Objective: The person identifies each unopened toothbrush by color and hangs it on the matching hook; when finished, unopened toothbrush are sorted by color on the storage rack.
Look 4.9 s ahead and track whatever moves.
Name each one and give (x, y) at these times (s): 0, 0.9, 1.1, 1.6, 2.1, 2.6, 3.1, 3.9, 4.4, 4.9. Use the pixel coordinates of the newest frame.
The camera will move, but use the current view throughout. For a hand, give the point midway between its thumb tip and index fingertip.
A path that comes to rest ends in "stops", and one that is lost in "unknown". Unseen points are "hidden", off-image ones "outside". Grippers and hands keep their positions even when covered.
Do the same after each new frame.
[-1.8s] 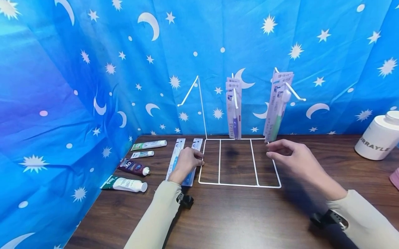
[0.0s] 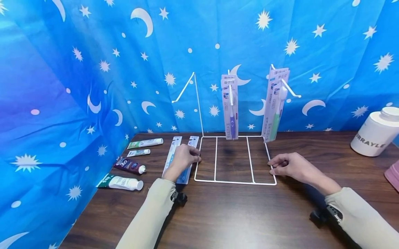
packaged blue toothbrush: (171, 156) (172, 159) (172, 159) (172, 159) (173, 153) (170, 153) (174, 143) (170, 137) (175, 139) (177, 136)
left hand: (203, 155) (179, 139) (179, 139) (179, 143) (180, 141) (177, 134) (173, 125) (164, 119) (170, 119) (172, 117)

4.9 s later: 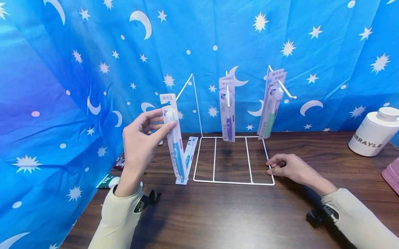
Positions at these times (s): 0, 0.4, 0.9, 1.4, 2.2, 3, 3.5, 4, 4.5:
packaged blue toothbrush: (175, 137) (176, 136) (180, 130) (186, 119) (191, 111) (189, 107) stops
left hand: (170, 118) (173, 118) (178, 113) (184, 104) (189, 97) (185, 110) (186, 129) (192, 138) (193, 142)

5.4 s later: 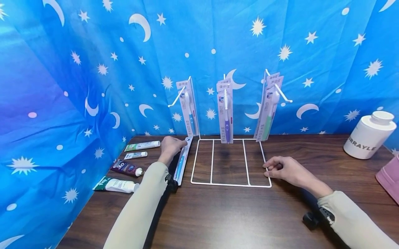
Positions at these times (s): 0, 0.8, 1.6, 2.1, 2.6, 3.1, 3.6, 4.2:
packaged blue toothbrush: (183, 160) (174, 152) (171, 144) (167, 139) (174, 140) (180, 139) (185, 125) (185, 117)
left hand: (187, 146) (175, 132) (167, 121) (158, 116) (166, 116) (172, 116) (179, 108) (181, 103)

